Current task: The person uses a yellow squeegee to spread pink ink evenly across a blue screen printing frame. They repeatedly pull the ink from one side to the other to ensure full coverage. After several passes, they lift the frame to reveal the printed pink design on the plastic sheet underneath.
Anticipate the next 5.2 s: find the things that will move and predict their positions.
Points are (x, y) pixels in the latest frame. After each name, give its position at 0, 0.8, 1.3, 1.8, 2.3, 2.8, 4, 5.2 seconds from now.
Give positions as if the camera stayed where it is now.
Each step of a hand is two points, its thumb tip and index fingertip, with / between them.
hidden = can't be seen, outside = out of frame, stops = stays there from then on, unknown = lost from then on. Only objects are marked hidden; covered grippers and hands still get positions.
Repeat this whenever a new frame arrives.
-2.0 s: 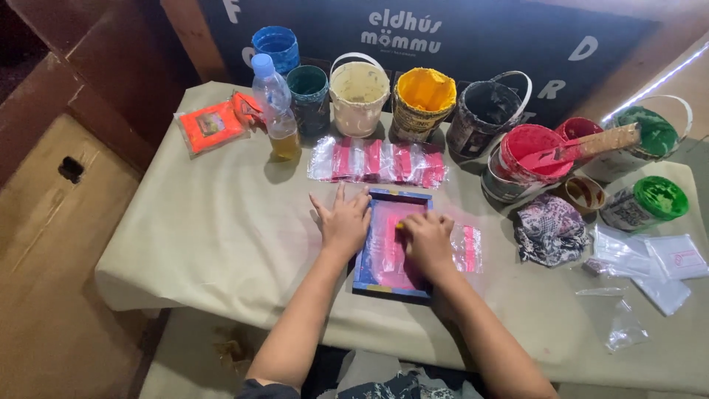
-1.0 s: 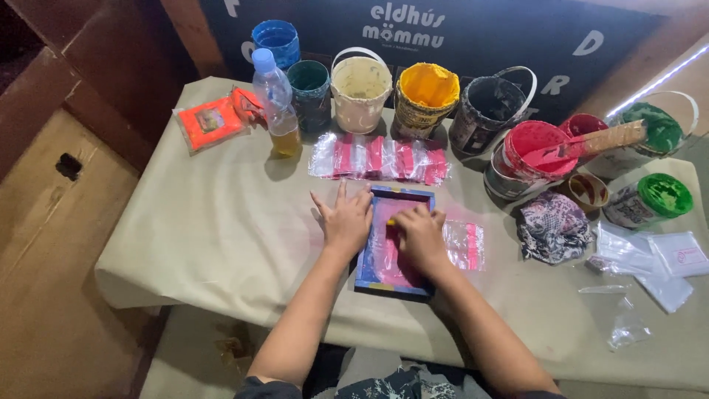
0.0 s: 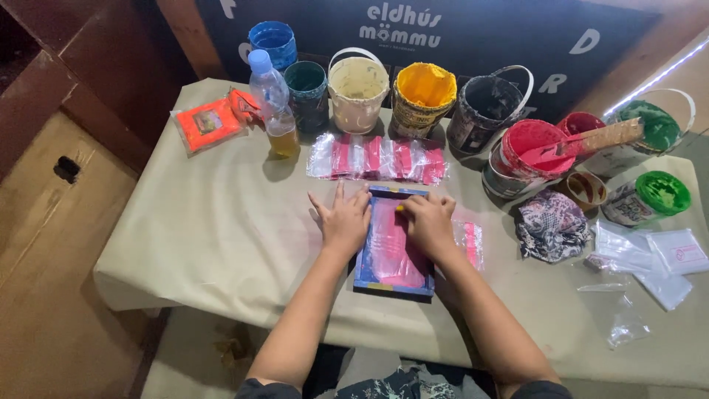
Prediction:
yellow squeegee: (400, 208) (413, 291) (420, 288) stops
blue screen printing frame: (394, 242) (396, 240) (395, 241) (394, 240) (392, 243) (385, 238) (374, 243) (376, 246)
clear plastic sheet with pink stripes: (465, 244) (465, 244) (456, 237) (454, 238) (453, 237) (452, 239) (453, 245) (458, 247)
left hand: (368, 207)/(371, 197) (373, 206)/(371, 192) (368, 241)/(353, 248) (366, 238)/(356, 244) (363, 240)/(354, 245) (354, 238)/(345, 246) (345, 243)/(335, 249) (346, 244)/(336, 253)
right hand: (405, 212)/(400, 210) (402, 294)/(397, 281) (449, 256)/(448, 243) (448, 261)/(447, 246) (448, 261)/(448, 247) (449, 261)/(448, 248) (462, 264)/(458, 252) (422, 284)/(416, 269)

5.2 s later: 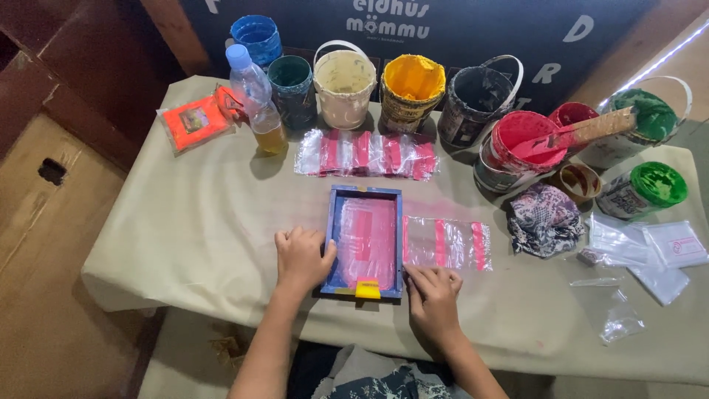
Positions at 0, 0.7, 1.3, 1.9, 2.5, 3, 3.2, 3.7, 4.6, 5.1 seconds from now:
yellow squeegee: (368, 289) (368, 289) (368, 289) (339, 259) (339, 258) (368, 200) (364, 216) (325, 282) (331, 282) (355, 208)
left hand: (332, 242)/(322, 251) (331, 241)/(323, 251) (329, 231)/(316, 235) (330, 229)/(332, 206) (332, 226)/(334, 208) (332, 216)/(333, 208) stops
right hand: (409, 281)/(403, 266) (408, 283)/(403, 266) (401, 287)/(396, 267) (372, 263)/(366, 262) (368, 269)/(363, 257) (389, 203)/(384, 200) (387, 221)/(380, 216) (358, 285)/(357, 281) (367, 288)/(358, 278) (377, 211)/(370, 206)

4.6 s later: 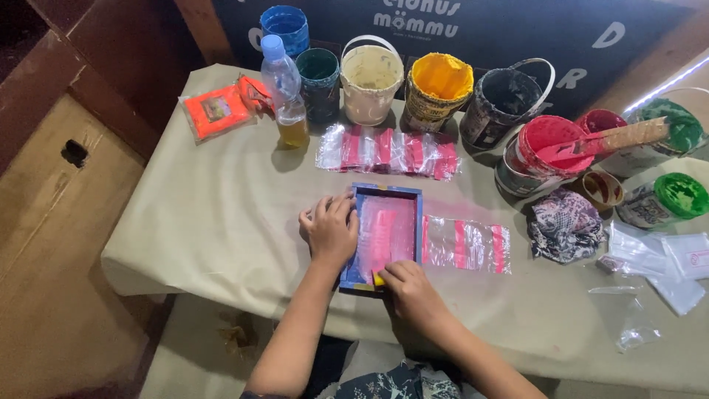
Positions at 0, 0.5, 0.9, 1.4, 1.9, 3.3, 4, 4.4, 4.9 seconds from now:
yellow squeegee: (379, 279) (392, 204) (387, 262) (386, 204) (378, 263) (391, 241) (393, 249) (391, 273) (374, 231)
right hand: (386, 286)/(378, 275) (397, 210)/(390, 204) (400, 273)/(386, 259) (391, 212)/(382, 204) (388, 272)/(375, 259) (400, 251)/(389, 241) (402, 257)/(393, 246) (397, 281)/(393, 277) (375, 238)/(373, 229)

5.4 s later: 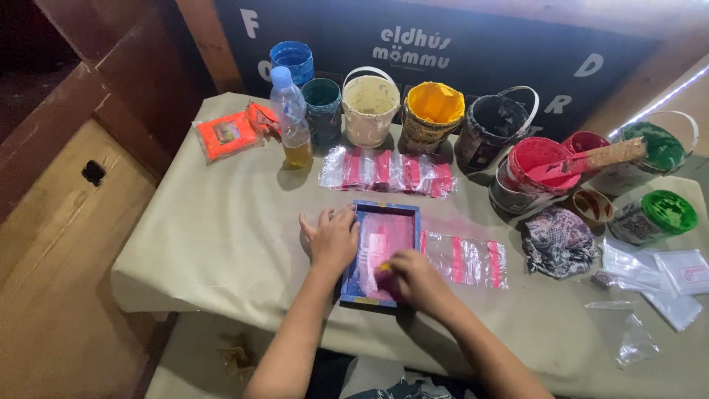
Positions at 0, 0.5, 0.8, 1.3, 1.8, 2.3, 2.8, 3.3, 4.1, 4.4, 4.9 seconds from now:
yellow squeegee: (384, 267) (391, 224) (387, 262) (390, 254) (374, 245) (379, 282) (374, 222) (376, 287) (383, 275) (388, 283) (395, 227)
left hand: (357, 224)/(355, 221) (356, 218)/(357, 210) (357, 217)/(358, 210) (355, 218)/(357, 210) (355, 216)/(356, 208) (356, 217)/(356, 201) (356, 214)/(359, 207) stops
right hand: (390, 275)/(381, 270) (398, 228)/(391, 224) (391, 270)/(384, 261) (400, 266)/(387, 255) (378, 255)/(372, 245) (391, 292)/(376, 280) (377, 231)/(372, 224) (389, 293)/(372, 286) (397, 284)/(383, 272) (402, 291)/(389, 284) (402, 236)/(397, 228)

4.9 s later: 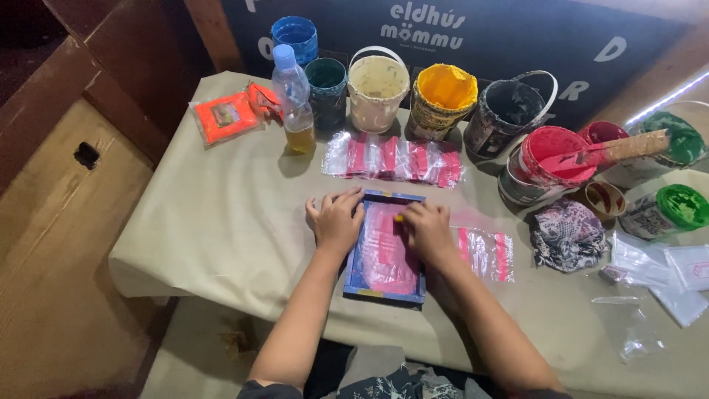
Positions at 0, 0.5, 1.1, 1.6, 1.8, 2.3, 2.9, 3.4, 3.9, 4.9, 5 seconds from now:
yellow squeegee: (399, 218) (401, 275) (405, 232) (385, 272) (380, 261) (382, 255) (404, 207) (403, 261) (394, 202) (386, 209) (381, 204)
left hand: (360, 205)/(362, 196) (361, 205)/(362, 196) (361, 205)/(362, 195) (362, 205)/(364, 193) (361, 207)/(362, 196) (361, 206)/(363, 197) (361, 205)/(363, 195) (358, 208)/(362, 197) (354, 243)/(356, 224) stops
right hand: (405, 227)/(400, 219) (414, 285)/(404, 277) (413, 237)/(406, 235) (390, 283)/(387, 278) (382, 269)/(381, 268) (386, 262)/(383, 253) (410, 212)/(406, 208) (413, 270)/(403, 262) (397, 207)/(394, 205) (391, 215)/(385, 211) (383, 211)/(379, 205)

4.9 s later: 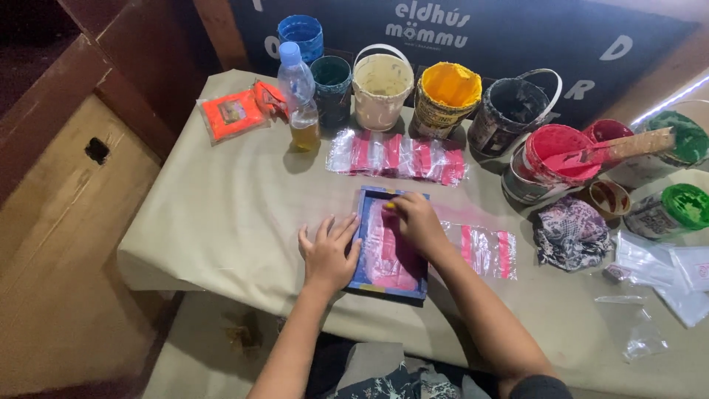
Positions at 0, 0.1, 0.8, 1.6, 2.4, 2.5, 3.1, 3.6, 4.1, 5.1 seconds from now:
yellow squeegee: (389, 205) (385, 200) (378, 275) (390, 265) (405, 214) (404, 226) (411, 224) (405, 245) (385, 273) (383, 284)
left hand: (359, 240)/(359, 222) (359, 240)/(359, 222) (358, 239)/(360, 223) (356, 240)/(357, 211) (358, 239)/(358, 216) (358, 240)/(359, 216) (360, 232)/(360, 220) (360, 229)/(360, 221) (359, 230)/(361, 210) (350, 228)/(360, 215)
right hand: (394, 211)/(388, 207) (386, 207)/(382, 202) (394, 282)/(377, 273) (403, 275)/(388, 261) (410, 218)/(404, 216) (409, 232)/(404, 228) (415, 232)/(408, 229) (412, 254)/(406, 247) (387, 281)/(387, 278) (386, 292)/(385, 278)

